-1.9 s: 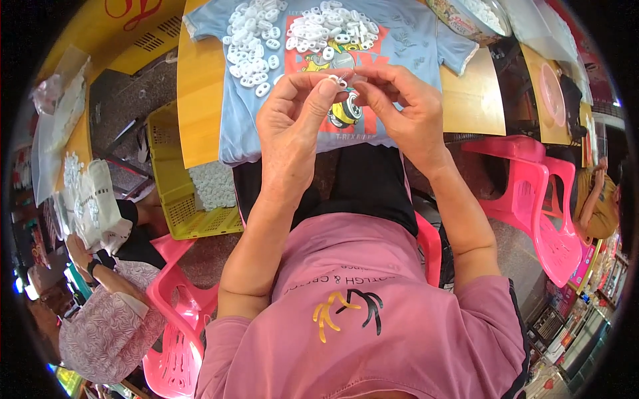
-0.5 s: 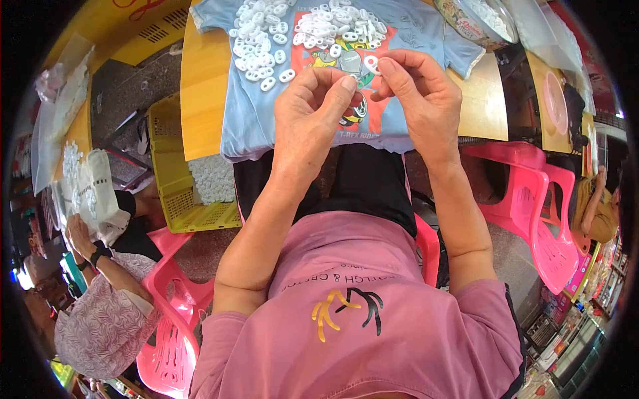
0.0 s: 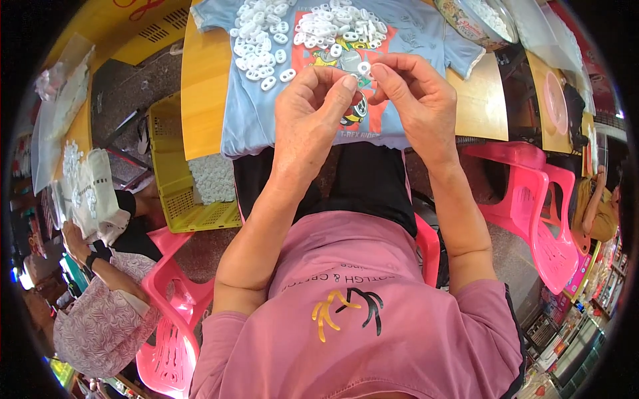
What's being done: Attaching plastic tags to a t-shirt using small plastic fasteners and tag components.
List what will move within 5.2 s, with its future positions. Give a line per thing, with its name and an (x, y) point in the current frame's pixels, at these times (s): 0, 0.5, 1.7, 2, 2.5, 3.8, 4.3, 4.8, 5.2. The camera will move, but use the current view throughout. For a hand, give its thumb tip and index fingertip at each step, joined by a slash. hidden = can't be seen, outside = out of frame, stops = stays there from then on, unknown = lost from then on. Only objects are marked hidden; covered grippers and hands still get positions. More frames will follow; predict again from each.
white two-hole plastic tag shell: (364, 69) (368, 67) (353, 72) (350, 69) (338, 93) hidden hidden hidden hidden
white two-hole plastic tag piece: hidden hidden hidden hidden hidden (310, 43) (350, 45) (363, 67) (367, 88)
left hand: (352, 78)/(350, 82) (352, 77)/(350, 81) (348, 77)/(347, 82) (343, 74)/(343, 77) (322, 82)/(366, 81) (180, 180)/(169, 171) outside (365, 72)/(359, 65) (365, 85)/(359, 85)
right hand: (379, 71)/(374, 62) (383, 68)/(376, 60) (363, 82)/(362, 72) (361, 75)/(359, 66) (357, 92)/(360, 52) (327, 44)/(323, 35) (351, 51)/(348, 51) (378, 76)/(370, 79) (371, 98)/(368, 101)

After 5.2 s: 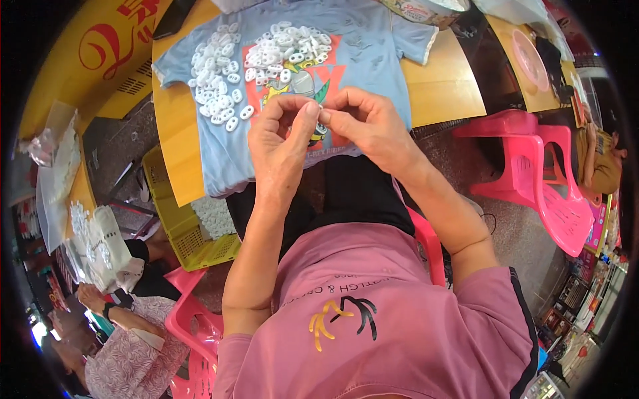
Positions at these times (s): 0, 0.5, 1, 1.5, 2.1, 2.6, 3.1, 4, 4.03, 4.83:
white two-hole plastic tag piece: (318, 107) (338, 103) (332, 114) (334, 116) (334, 113) (334, 112) (336, 105) hidden hidden hidden
left hand: (314, 105)/(311, 105) (335, 106)/(336, 103) (329, 116)/(331, 113) (331, 120)/(332, 116) (331, 116)/(333, 113) (331, 116)/(333, 113) (334, 105)/(335, 105) (361, 86)/(357, 80) (362, 86)/(357, 81) (332, 91)/(323, 91)
right hand: (324, 116)/(324, 118) (361, 103)/(359, 101) (375, 86)/(377, 81) (357, 57)/(360, 52) (364, 60)/(360, 52) (370, 68)/(362, 63) (370, 72)/(360, 65) (378, 81)/(364, 66) (378, 82)/(364, 66) (390, 74)/(377, 67)

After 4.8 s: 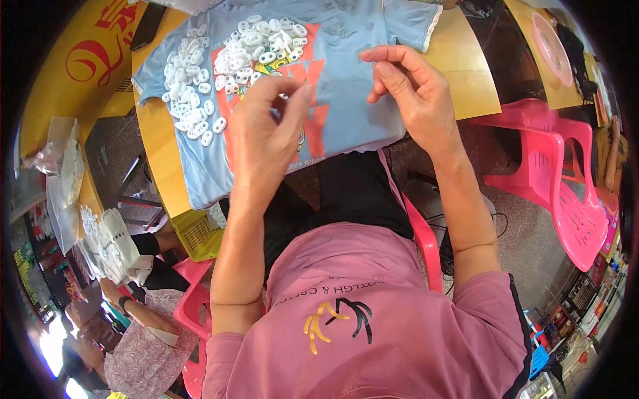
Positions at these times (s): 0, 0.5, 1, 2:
white two-hole plastic tag piece: hidden (285, 92) (282, 92) (272, 104)
left hand: (308, 93)/(300, 93) (265, 102)/(262, 94) (285, 95)/(281, 82) (268, 109)/(279, 103)
right hand: (378, 68)/(363, 60) (377, 71)/(370, 64) (365, 79)/(357, 67) (305, 91)/(294, 88)

